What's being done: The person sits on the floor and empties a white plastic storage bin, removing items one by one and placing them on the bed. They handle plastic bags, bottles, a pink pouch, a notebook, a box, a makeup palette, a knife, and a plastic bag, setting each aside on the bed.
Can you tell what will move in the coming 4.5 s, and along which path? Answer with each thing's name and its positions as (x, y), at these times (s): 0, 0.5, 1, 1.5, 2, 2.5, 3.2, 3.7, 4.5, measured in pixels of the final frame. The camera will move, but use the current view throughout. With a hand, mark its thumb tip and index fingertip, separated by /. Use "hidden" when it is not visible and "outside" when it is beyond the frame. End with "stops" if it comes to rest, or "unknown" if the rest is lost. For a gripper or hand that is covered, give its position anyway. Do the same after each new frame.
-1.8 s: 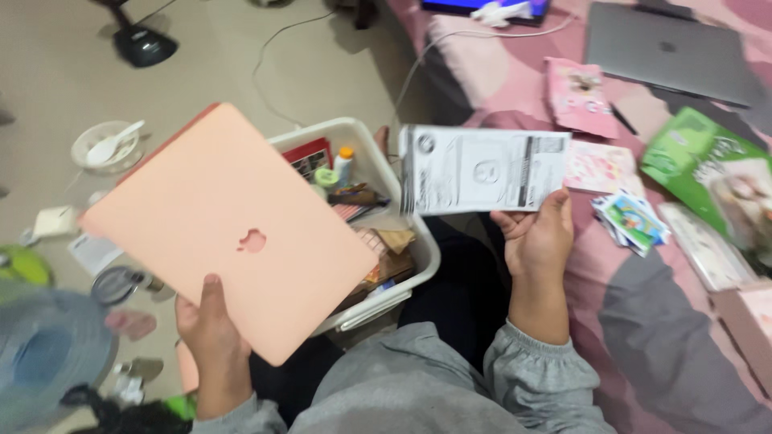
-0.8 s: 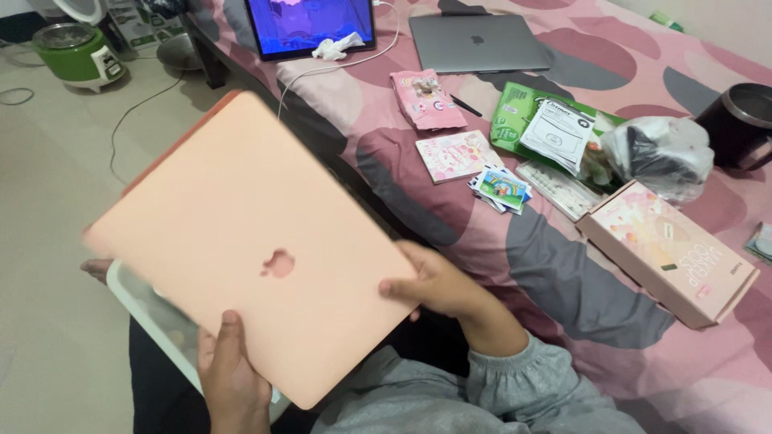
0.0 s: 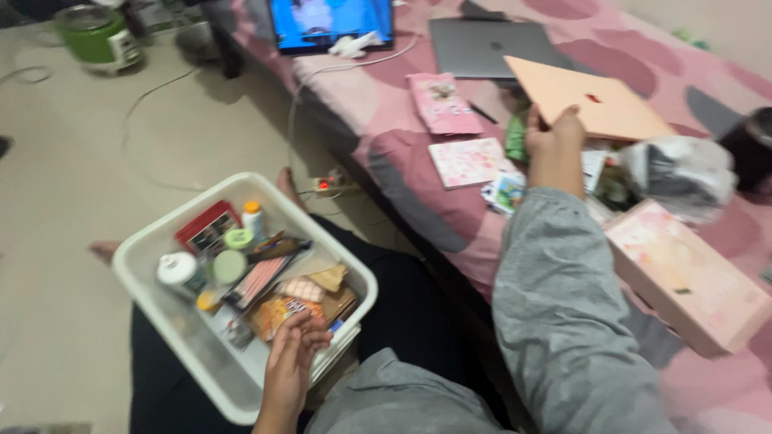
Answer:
peach laptop case: (587, 100) (461, 112) stops
wooden-handled knife: (275, 250) (275, 250) (255, 257) (265, 247) (323, 201) (153, 366) (102, 397) (60, 366) (25, 382)
left hand: (294, 332)/(308, 315) (236, 346)/(246, 331) (216, 355)/(226, 339) (214, 351)/(227, 335) (226, 347)/(237, 334) (193, 367)/(194, 342) (124, 389)/(120, 388) (66, 369)/(79, 364) (57, 355)/(55, 342)
right hand: (582, 106)/(567, 100) (436, 161)/(425, 150) (271, 269)/(266, 252) (299, 255)/(291, 240) (357, 224)/(354, 216) (216, 375)/(226, 361) outside (190, 420)/(179, 412) (248, 304)/(231, 290)

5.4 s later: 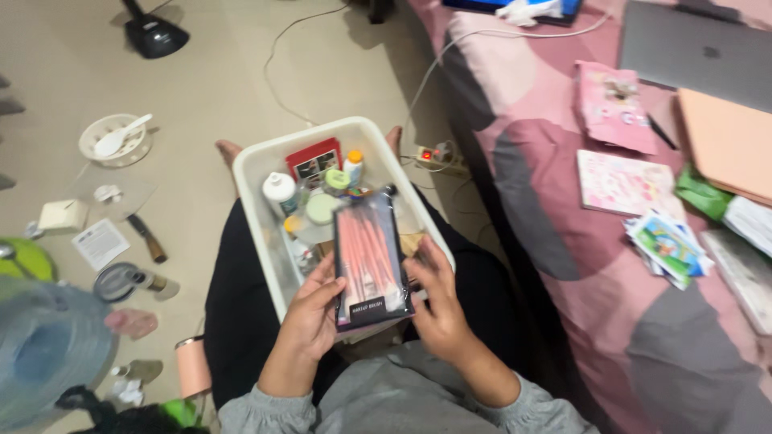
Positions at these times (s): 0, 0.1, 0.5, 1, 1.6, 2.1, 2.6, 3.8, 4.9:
pouch of pink makeup brushes: (368, 259) (377, 254) (471, 160) (587, 84) (570, 76) stops
blue pen: hidden hidden (370, 197) (370, 197) (370, 197) (370, 197) hidden (720, 123) (680, 170)
small orange and green sachet: (360, 193) (360, 193) (360, 193) (360, 193) (360, 193) (360, 193) hidden (664, 127) (664, 136)
left hand: (342, 280)/(344, 250) (351, 280)/(343, 244) (361, 275)/(369, 250) (322, 268)/(330, 256) (307, 262)/(310, 252) (305, 258)/(312, 253) (308, 260)/(319, 255) (305, 261)/(315, 257) (300, 267)/(309, 262)
right hand: (412, 299)/(406, 265) (432, 299)/(431, 248) (483, 217)/(504, 179) (545, 103)/(590, 106) (364, 234)/(357, 214) (368, 221)/(365, 221) (356, 196)/(356, 189) (697, 136)/(727, 126) (373, 215)/(373, 194)

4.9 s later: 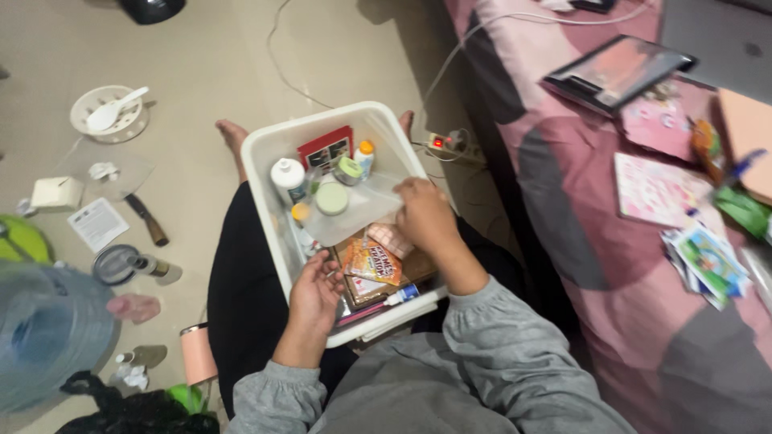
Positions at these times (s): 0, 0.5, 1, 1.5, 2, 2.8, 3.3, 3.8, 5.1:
translucent zip bags: (368, 203) (364, 200) (394, 197) (395, 246) (401, 248) (443, 272) (434, 273) (398, 269) (435, 272)
brown paper cutlery sleeve: hidden hidden hidden hidden hidden (487, 323) (463, 289) (440, 257) hidden
left hand: (316, 260)/(325, 255) (319, 255)/(329, 250) (315, 249)/(335, 246) (343, 266)/(341, 246) (355, 265)/(352, 253) (378, 273)/(384, 260) (392, 266)/(395, 256) (396, 267)/(400, 251) (408, 264)/(396, 237)
right hand: (397, 212)/(398, 189) (391, 206)/(392, 210) (407, 221)/(408, 224) (415, 295)/(422, 270) (458, 245)/(462, 238) (522, 294)/(518, 282) (499, 291)/(496, 275) (452, 329)/(439, 299) (487, 292)/(513, 258)

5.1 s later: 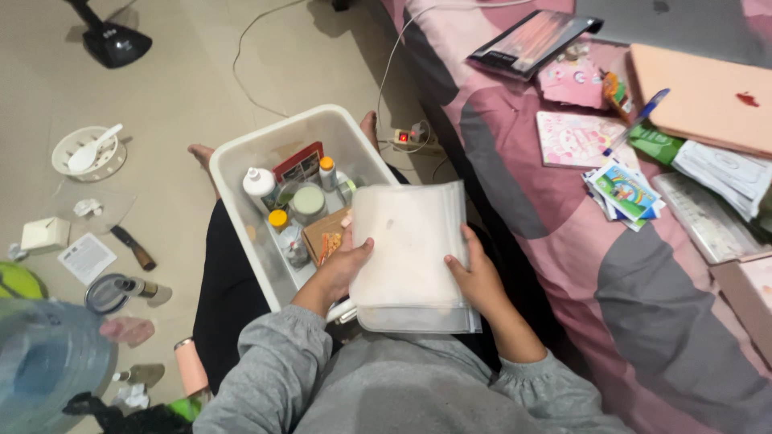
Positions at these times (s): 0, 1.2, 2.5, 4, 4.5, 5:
translucent zip bags: (410, 256) outside outside hidden hidden hidden
brown paper cutlery sleeve: hidden (356, 267) (616, 303) (635, 211) (635, 201) (635, 201)
left hand: (372, 241)/(361, 222) (368, 252)/(374, 242) (760, 318)/(759, 294) (327, 233)/(324, 228) (348, 276)/(333, 228) (320, 248)/(317, 239)
right hand: (446, 255)/(465, 222) outside outside (504, 233)/(593, 216) (476, 215)/(512, 187) (361, 248)/(359, 242)

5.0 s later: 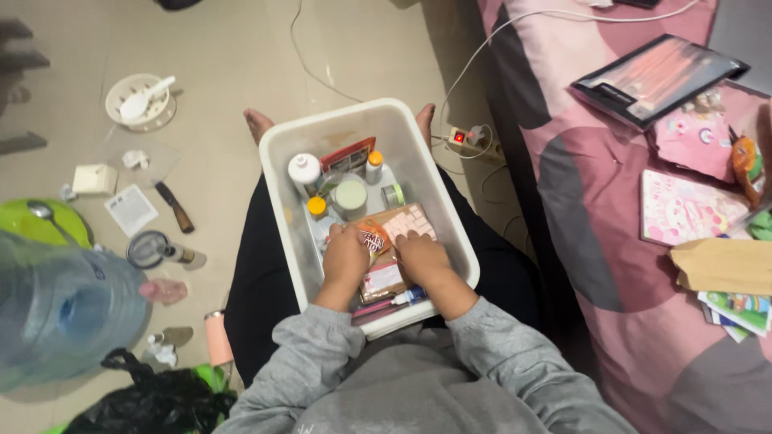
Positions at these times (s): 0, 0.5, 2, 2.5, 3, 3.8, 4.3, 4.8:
orange Kremes snack packet: (372, 237) (379, 215) hidden (690, 187) stops
pink checkered pouch: (409, 225) (402, 223) hidden hidden hidden outside stops
red and white piping bag box: (347, 157) (347, 157) (347, 157) (347, 157) (343, 153) (374, 217) (386, 226) (716, 108)
left hand: (361, 245)/(359, 235) (366, 225)/(368, 211) (321, 213)/(313, 207) (355, 209)/(343, 196) (370, 211)/(357, 193) (350, 211)/(365, 193) (358, 214)/(376, 204) (341, 214)/(372, 196)
right hand: (403, 254)/(402, 246) (420, 224)/(405, 216) unknown

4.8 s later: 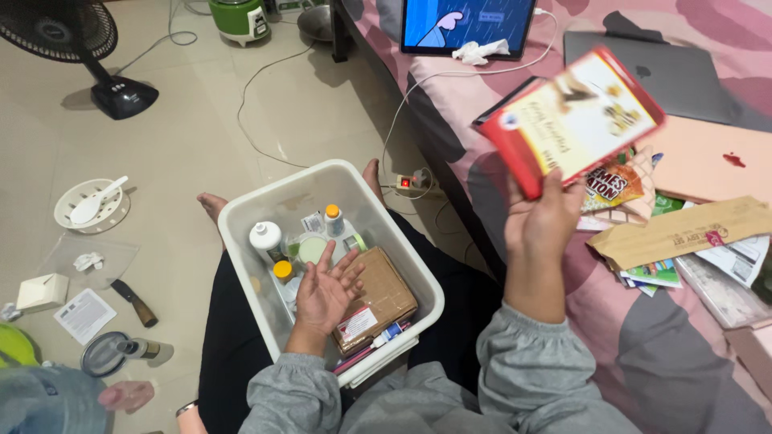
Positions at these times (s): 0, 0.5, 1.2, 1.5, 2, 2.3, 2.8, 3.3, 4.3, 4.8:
white bottle with teal label: (267, 240) (267, 240) (274, 212) (275, 212) (275, 202) (238, 189) (164, 263) (169, 289) (143, 285) (143, 285)
small white bottle with orange cap: (333, 219) (333, 219) (333, 219) (333, 208) (329, 209) (327, 209) (326, 207) (314, 211) (166, 295) (166, 350)
left hand: (308, 261)/(335, 242) (320, 250)/(334, 240) (274, 212)/(262, 190) (273, 216)/(270, 204) (270, 203)/(270, 193) (225, 197)/(214, 183) (149, 260)/(141, 250) (155, 291)/(148, 278) (163, 290)/(129, 297) (170, 345)/(141, 345)
right hand: (555, 174)/(566, 157) (494, 191)/(508, 171) (336, 223)/(339, 192) (335, 218)/(331, 195) (331, 213)/(331, 203) (326, 211)/(324, 194) (320, 207)/(323, 188) (305, 215)/(310, 185) (284, 230)/(283, 219) (275, 233)/(285, 226)

